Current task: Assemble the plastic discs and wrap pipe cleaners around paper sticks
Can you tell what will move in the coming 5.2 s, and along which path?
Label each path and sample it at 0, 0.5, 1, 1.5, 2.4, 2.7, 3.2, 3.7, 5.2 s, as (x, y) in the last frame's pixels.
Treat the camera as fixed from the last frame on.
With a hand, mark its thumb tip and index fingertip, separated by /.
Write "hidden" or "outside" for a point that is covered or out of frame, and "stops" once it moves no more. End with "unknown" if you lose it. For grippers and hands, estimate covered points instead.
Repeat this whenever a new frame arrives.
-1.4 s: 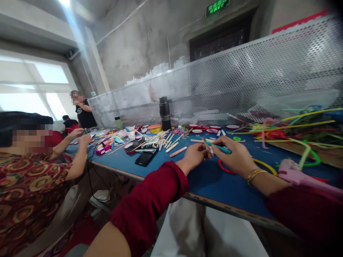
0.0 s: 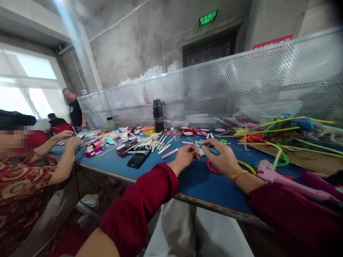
teal craft knife: (211, 149) (211, 147) (202, 141) (202, 146) stops
small paper stick: (196, 148) (195, 147) (189, 143) stops
left hand: (199, 152)/(198, 154) (198, 150)/(197, 151) (192, 145)/(192, 146) (194, 146)/(192, 148) stops
right hand: (204, 147)/(202, 146) (204, 145)/(202, 143) (197, 138)/(196, 137) (195, 143)/(195, 143) stops

